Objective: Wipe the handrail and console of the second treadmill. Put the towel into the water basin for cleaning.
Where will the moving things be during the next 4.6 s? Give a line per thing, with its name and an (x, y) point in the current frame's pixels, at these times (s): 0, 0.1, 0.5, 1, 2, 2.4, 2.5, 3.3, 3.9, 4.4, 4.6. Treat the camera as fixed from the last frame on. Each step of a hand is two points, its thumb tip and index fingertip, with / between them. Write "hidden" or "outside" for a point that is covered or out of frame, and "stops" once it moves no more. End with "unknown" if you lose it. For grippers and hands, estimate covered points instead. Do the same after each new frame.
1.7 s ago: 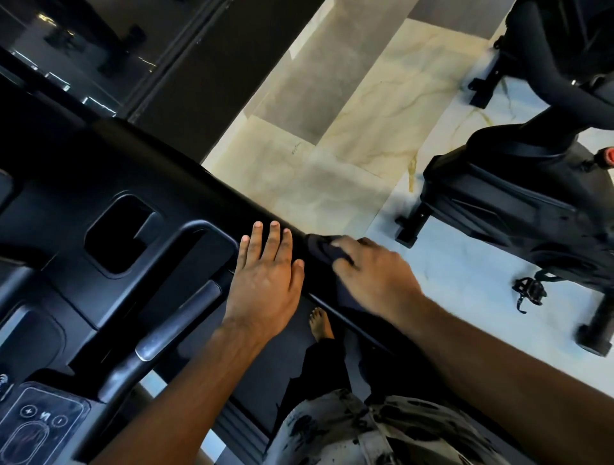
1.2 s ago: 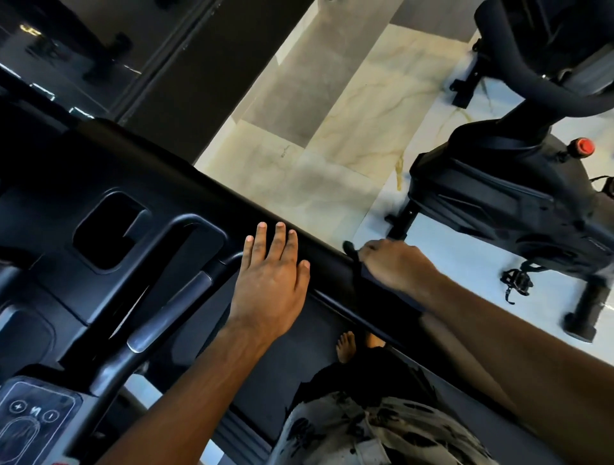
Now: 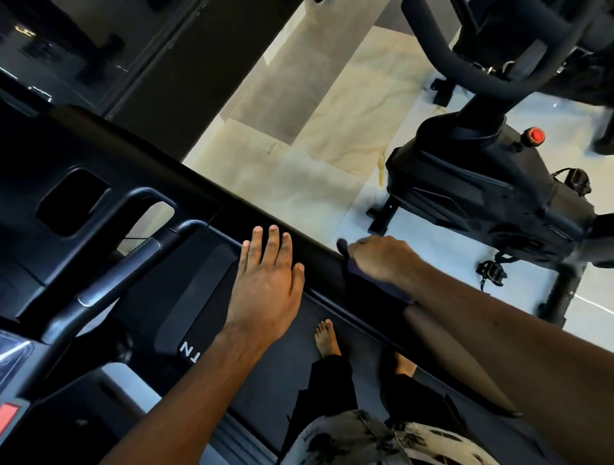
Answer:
dark blue and green towel: (353, 263) (344, 257) (345, 266) (403, 287) (457, 313) (447, 324) (475, 323) outside hidden hidden hidden
left hand: (299, 263)/(285, 230) (306, 267)/(290, 233) (327, 278)/(310, 244) (361, 295)/(339, 258) (422, 331)/(389, 283) (443, 348)/(410, 295) (450, 357)/(416, 301) (609, 430)/(591, 373) unknown
right hand: (345, 253)/(351, 252) (343, 259)/(343, 252) (360, 274)/(351, 259) (404, 283)/(398, 275) (462, 320)/(448, 299) (469, 343)/(454, 312) (479, 336)/(466, 310) outside unknown

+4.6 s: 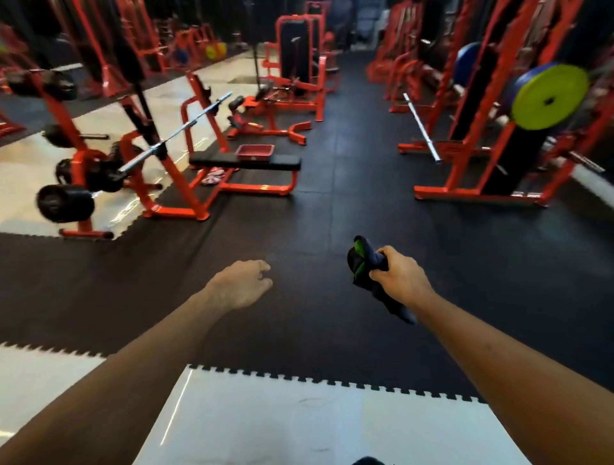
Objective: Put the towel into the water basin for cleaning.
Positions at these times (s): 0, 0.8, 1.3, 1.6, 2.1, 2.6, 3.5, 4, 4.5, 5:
dark blue and green towel: (369, 272) (450, 220) (512, 201) (563, 216) (613, 197) (514, 144) (367, 121) (313, 114) (274, 106) (252, 113)
left hand: (274, 277)/(272, 264) (401, 206)/(404, 203) (466, 179)/(471, 179) (525, 188)/(532, 190) (574, 175)/(579, 177) (479, 142)/(479, 144) (358, 127)/(353, 128) (302, 117)/(298, 119) (263, 109)/(260, 110) (239, 114)/(238, 116)
right hand: (376, 268)/(378, 256) (454, 219)/(457, 212) (513, 202)/(522, 198) (565, 216)/(576, 214) (611, 197)/outside (510, 145)/(511, 140) (368, 120)/(365, 118) (313, 112)/(310, 110) (275, 105)/(273, 103) (253, 113)/(251, 111)

